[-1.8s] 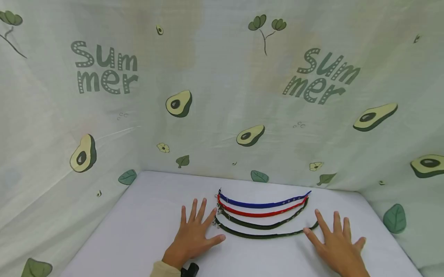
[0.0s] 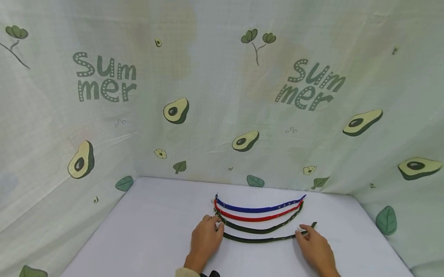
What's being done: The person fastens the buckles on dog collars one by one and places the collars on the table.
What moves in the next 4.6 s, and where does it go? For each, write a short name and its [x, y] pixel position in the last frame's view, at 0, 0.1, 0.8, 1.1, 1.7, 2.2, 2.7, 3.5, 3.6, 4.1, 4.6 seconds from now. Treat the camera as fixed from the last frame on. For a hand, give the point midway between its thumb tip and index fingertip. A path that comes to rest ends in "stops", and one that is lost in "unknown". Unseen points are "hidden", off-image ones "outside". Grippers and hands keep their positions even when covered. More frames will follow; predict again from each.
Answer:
dark green dog collar: [261, 241] [260, 241] [262, 242] [262, 242] [263, 248] [261, 251] [263, 254] [264, 265] [263, 267] [264, 273] [258, 275]
left hand: [222, 226] [222, 228] [229, 234] [228, 235] [228, 233] [228, 231] [228, 226] [228, 218] stops
right hand: [302, 232] [300, 233] [299, 238] [301, 235] [299, 240] [302, 236] [307, 231] [298, 227] [297, 227] [291, 226] [285, 226]

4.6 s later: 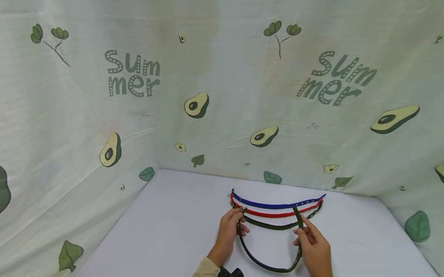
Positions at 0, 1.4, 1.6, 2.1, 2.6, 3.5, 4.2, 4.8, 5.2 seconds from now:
dark green dog collar: [275, 269] [282, 265] [280, 268] [277, 268] [277, 264] [278, 262] [276, 257] stops
left hand: [245, 215] [269, 208] [270, 210] [270, 213] [272, 216] [271, 215] [268, 211] [265, 209] [265, 208]
right hand: [303, 224] [293, 217] [289, 218] [282, 221] [281, 221] [275, 217] [274, 220] [277, 221] [278, 221]

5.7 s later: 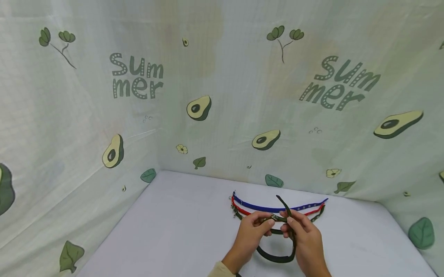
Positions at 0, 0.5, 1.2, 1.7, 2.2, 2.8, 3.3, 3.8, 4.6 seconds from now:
left hand: [277, 221] [277, 222] [277, 222] [275, 220] [276, 221] [277, 221] [276, 221] [273, 220] [268, 215]
right hand: [291, 216] [287, 216] [290, 215] [287, 219] [287, 221] [289, 222] [287, 223] [284, 223] [281, 221]

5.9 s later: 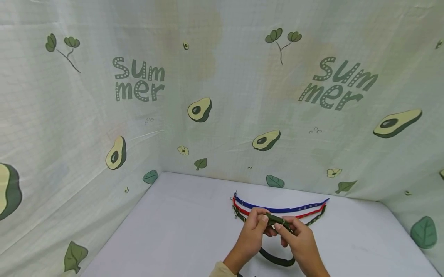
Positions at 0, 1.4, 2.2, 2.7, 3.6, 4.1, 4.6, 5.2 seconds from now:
left hand: [270, 218] [262, 212] [280, 225] [283, 226] [279, 225] [272, 216] [274, 221] [274, 221]
right hand: [279, 225] [283, 226] [285, 222] stops

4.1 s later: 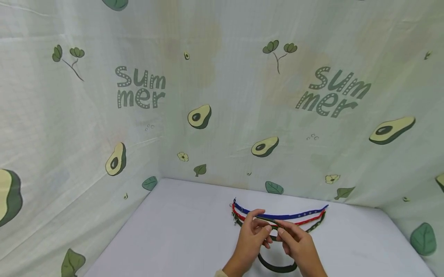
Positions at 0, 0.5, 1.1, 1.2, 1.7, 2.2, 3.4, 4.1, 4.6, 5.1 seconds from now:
dark green dog collar: [277, 269] [276, 267] [275, 267] [275, 267] [277, 267] [273, 258] [268, 264] stops
left hand: [271, 222] [273, 226] [273, 227] [273, 227] [276, 228] stops

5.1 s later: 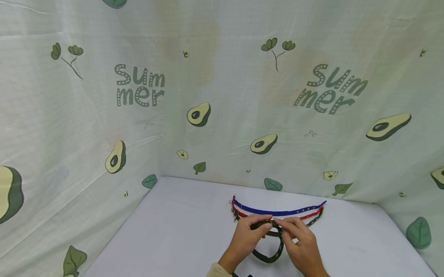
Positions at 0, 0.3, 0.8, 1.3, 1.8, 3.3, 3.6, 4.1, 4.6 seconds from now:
dark green dog collar: [266, 259] [265, 260] [267, 259] [267, 261] [270, 266] [248, 276] [246, 275] [233, 272] [224, 269]
left hand: [275, 224] [273, 223] [267, 219] [267, 220] [271, 224] [252, 235] [245, 233] [234, 232] [223, 232]
right hand: [284, 228] [283, 225] [279, 225] [279, 227] [281, 228] [263, 238] [260, 243] [250, 254] [238, 251]

